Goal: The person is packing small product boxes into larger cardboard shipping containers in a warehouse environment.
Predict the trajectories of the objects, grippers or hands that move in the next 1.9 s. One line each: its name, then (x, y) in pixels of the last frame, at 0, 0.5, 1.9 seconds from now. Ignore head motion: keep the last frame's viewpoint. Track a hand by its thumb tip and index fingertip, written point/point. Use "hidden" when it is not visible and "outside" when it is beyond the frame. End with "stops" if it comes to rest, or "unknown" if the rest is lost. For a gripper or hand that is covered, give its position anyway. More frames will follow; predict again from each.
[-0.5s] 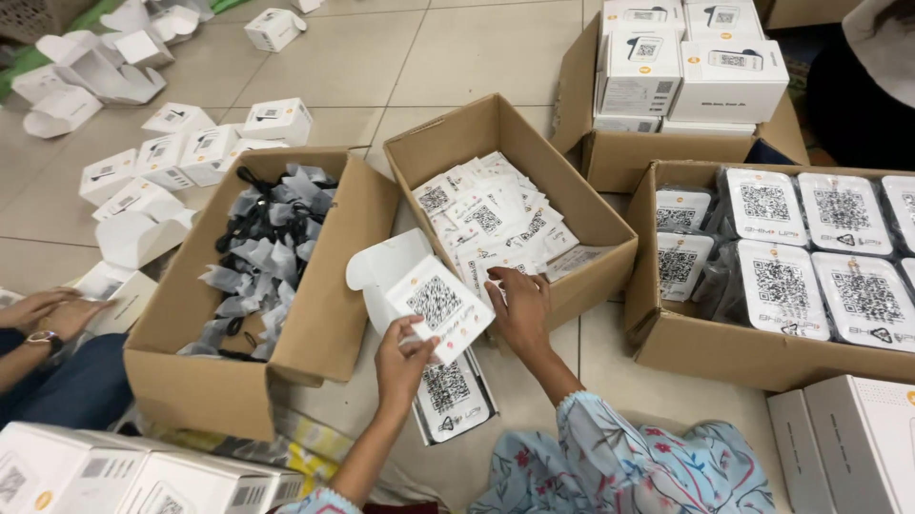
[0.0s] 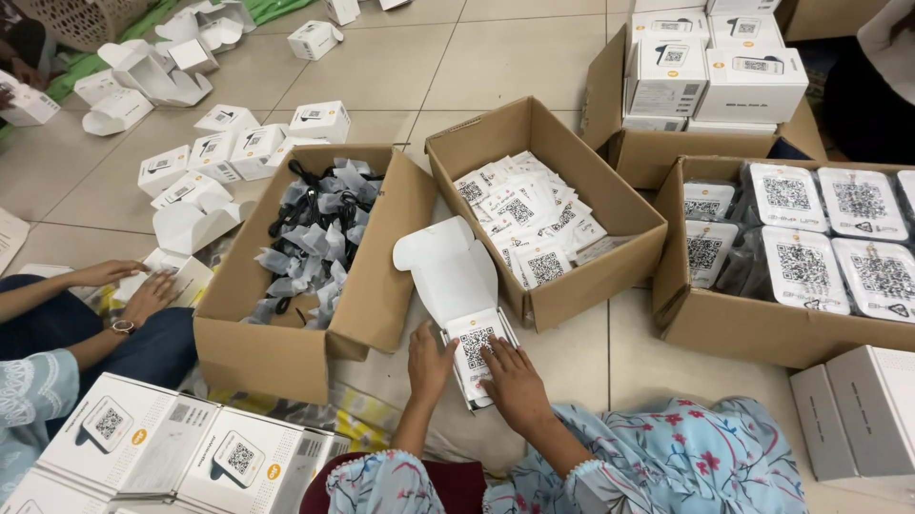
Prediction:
left hand: (457, 341)/(427, 320) (443, 326)/(437, 307) (447, 354)/(437, 331)
right hand: (482, 384)/(483, 348) (494, 389)/(490, 352) (539, 349)/(530, 324)

